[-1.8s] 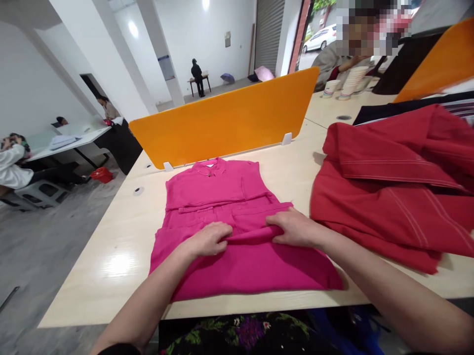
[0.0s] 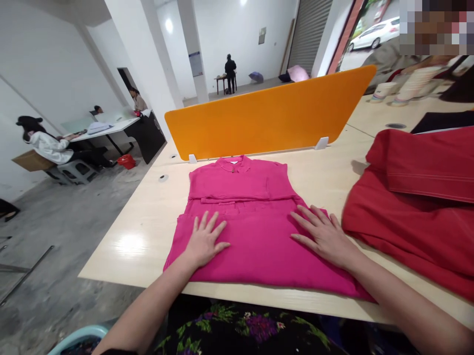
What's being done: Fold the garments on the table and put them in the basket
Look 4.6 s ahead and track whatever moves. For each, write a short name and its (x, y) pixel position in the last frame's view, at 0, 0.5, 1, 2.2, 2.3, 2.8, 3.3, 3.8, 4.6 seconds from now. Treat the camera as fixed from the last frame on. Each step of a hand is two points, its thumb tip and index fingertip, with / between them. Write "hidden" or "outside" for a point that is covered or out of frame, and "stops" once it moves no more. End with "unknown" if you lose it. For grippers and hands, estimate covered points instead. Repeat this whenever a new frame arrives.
pink collared dress: (252, 227) (249, 226) (253, 252) (241, 212) (237, 212) (237, 206) (238, 205) (239, 207) (244, 233)
left hand: (228, 243)/(226, 222) (185, 279)/(197, 261) (149, 303)/(180, 285) (184, 188)/(184, 185) (197, 185)/(199, 182) (210, 181)/(209, 181) (227, 195)/(224, 187) (196, 208)/(193, 198) (241, 234)/(239, 219)
right hand: (293, 234)/(288, 215) (337, 287)/(314, 263) (386, 312)/(342, 289) (280, 176)/(277, 172) (255, 178)/(249, 176) (245, 173)/(246, 175) (235, 192)/(233, 183) (287, 192)/(296, 188) (295, 221)/(294, 213)

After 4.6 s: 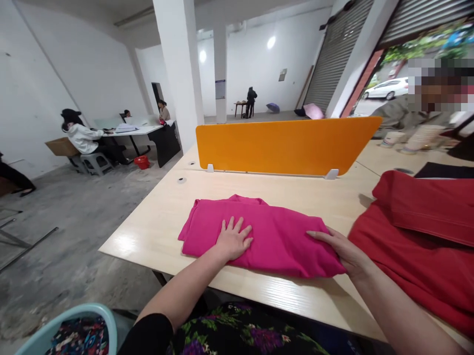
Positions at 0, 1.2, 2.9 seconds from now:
pink collared dress: (256, 237) (221, 235) (183, 296)
left hand: (252, 237)/(251, 225) (198, 248)/(193, 238) (127, 301)/(129, 300)
right hand: (304, 230)/(304, 225) (207, 244)/(207, 233) (191, 264)/(194, 255)

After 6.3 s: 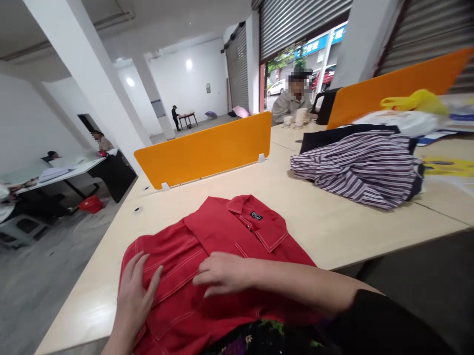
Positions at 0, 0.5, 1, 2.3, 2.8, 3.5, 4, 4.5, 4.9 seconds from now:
red jacket with white stitching: (215, 266) (219, 272) (203, 259) (221, 256) (233, 265) (236, 256) (223, 237) (219, 243) (217, 238)
left hand: (159, 270)/(151, 254) (205, 248)/(217, 237) (159, 215)/(161, 212) (136, 242)/(140, 233) (139, 262)/(142, 245) (157, 227)/(159, 225) (158, 200)/(158, 200) (189, 238)/(187, 227) (190, 237)/(186, 226)
right hand: (204, 301)/(196, 288) (274, 250)/(267, 234) (269, 261)/(260, 243) (299, 191)/(289, 183) (293, 224)/(277, 213) (269, 194)/(273, 190) (243, 164)/(243, 165) (227, 206)/(227, 200) (225, 201)/(225, 196)

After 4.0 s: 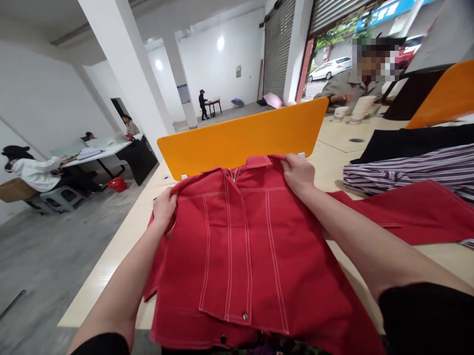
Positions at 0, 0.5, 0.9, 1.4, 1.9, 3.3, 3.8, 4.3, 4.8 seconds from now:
red jacket with white stitching: (248, 251) (238, 251) (237, 245) (237, 245) (237, 245) (237, 245) (241, 248) (242, 252) hidden
left hand: (177, 194)/(177, 193) (206, 238)/(204, 225) (207, 237)/(203, 224) (209, 242)/(204, 229) (203, 241)/(202, 232) (238, 219)/(230, 207) (241, 247)/(237, 230) (243, 249)/(237, 232) (244, 250)/(238, 233)
right hand: (282, 164)/(280, 165) (252, 209)/(252, 201) (249, 202)/(249, 197) (250, 207)/(248, 200) (253, 206)/(251, 200) (252, 203)/(248, 197) (295, 195)/(290, 190) outside unknown

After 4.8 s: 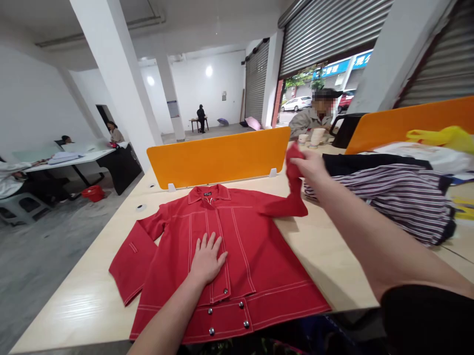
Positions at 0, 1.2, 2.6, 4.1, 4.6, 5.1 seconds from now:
red jacket with white stitching: hidden (218, 256) (224, 238) (222, 250) stops
left hand: (226, 253)/(220, 238) (225, 252)/(220, 239) (159, 161)/(157, 164) (181, 225)/(178, 217) (181, 231)/(175, 222) (182, 229)/(175, 219)

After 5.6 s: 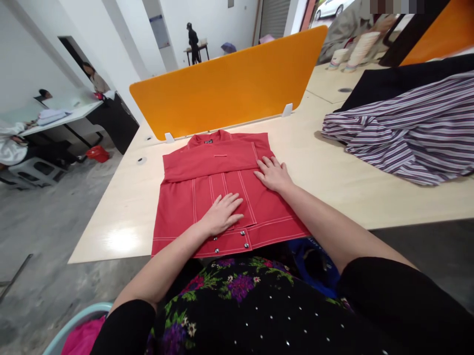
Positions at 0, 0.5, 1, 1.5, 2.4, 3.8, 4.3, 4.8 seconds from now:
red jacket with white stitching: (224, 192) (224, 192) (224, 192) (224, 192) (224, 192) (223, 196) (222, 195) (222, 212)
left hand: (240, 215)/(242, 200) (228, 223)/(228, 204) (210, 256)/(212, 233) (181, 191)/(178, 180) (189, 181)/(185, 172) (154, 246)/(172, 232) (160, 241)/(170, 230) (126, 243)/(132, 238)
right hand: (255, 171)/(257, 161) (256, 171)/(259, 156) (253, 174)/(250, 167) (253, 174)/(250, 168) (251, 173)/(248, 165) (306, 224)/(285, 215) (311, 220)/(286, 214) (322, 208)/(320, 204)

